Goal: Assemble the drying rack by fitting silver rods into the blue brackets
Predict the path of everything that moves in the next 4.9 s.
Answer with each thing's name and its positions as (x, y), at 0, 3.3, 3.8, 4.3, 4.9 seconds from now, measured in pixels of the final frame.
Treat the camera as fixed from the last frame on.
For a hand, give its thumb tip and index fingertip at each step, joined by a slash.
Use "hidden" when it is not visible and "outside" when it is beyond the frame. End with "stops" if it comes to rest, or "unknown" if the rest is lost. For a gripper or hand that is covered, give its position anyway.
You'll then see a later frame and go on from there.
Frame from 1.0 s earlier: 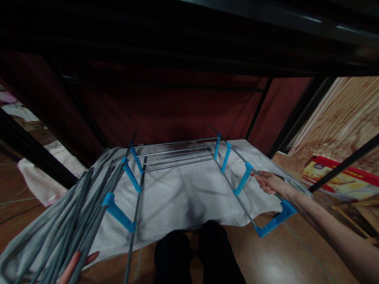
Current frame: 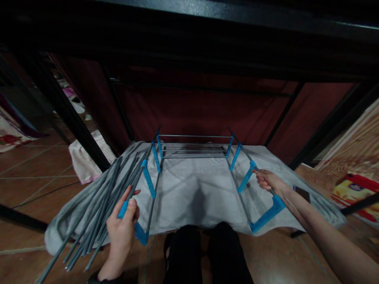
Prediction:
left hand: (137, 200)/(131, 188) (159, 141)/(156, 137) unknown
right hand: (253, 173)/(256, 174) (227, 143)/(234, 138) unknown

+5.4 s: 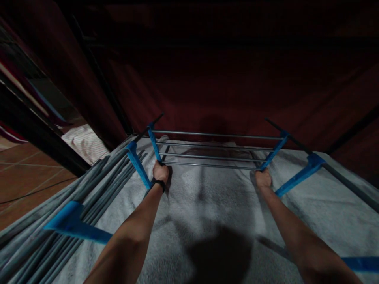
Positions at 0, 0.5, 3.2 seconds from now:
right hand: (258, 173)/(261, 169) (234, 219)/(235, 205) (265, 264)/(264, 263)

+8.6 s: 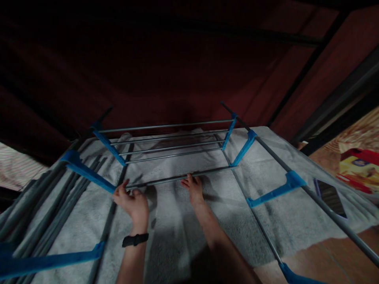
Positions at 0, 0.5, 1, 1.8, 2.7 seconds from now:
left hand: (137, 191)/(131, 182) (233, 173)/(232, 169) (235, 170)/(232, 168) (233, 169)/(233, 168) (230, 169)/(230, 169)
right hand: (188, 174)/(189, 178) (187, 176)/(182, 175) (227, 196)/(224, 196) (240, 175)/(237, 166) (239, 176)/(234, 167)

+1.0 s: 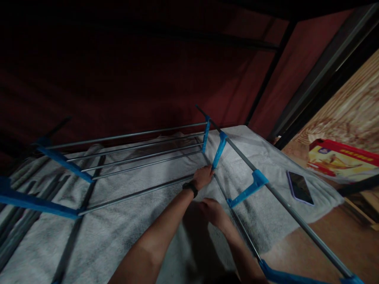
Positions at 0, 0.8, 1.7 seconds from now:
right hand: (207, 200)/(205, 200) (220, 177)/(218, 167) (220, 177)/(215, 168)

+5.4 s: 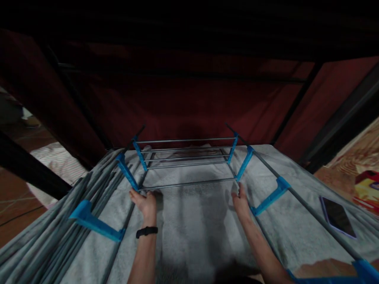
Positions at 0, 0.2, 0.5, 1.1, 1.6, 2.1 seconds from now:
left hand: (150, 193)/(133, 189) (163, 213)/(152, 200) outside/(187, 275) outside outside outside
right hand: (231, 200)/(235, 188) (223, 228)/(221, 214) (210, 244)/(215, 224) stops

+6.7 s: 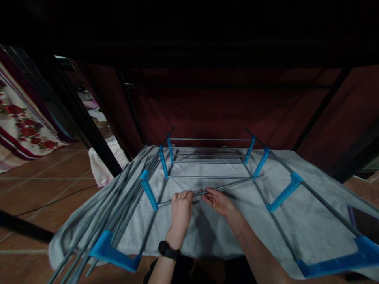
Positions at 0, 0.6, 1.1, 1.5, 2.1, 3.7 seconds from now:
silver rod: (210, 191) (211, 175) (211, 173) (211, 171) stops
left hand: (189, 198)/(194, 195) (164, 177)/(158, 170) (168, 176)/(164, 169) (169, 176)/(164, 168) (170, 178)/(163, 168) (169, 177)/(160, 169)
right hand: (207, 190)/(206, 190) (203, 172)/(205, 172) (199, 170)/(200, 172) (198, 169)/(200, 171) (198, 168)/(198, 170) (204, 168)/(204, 169)

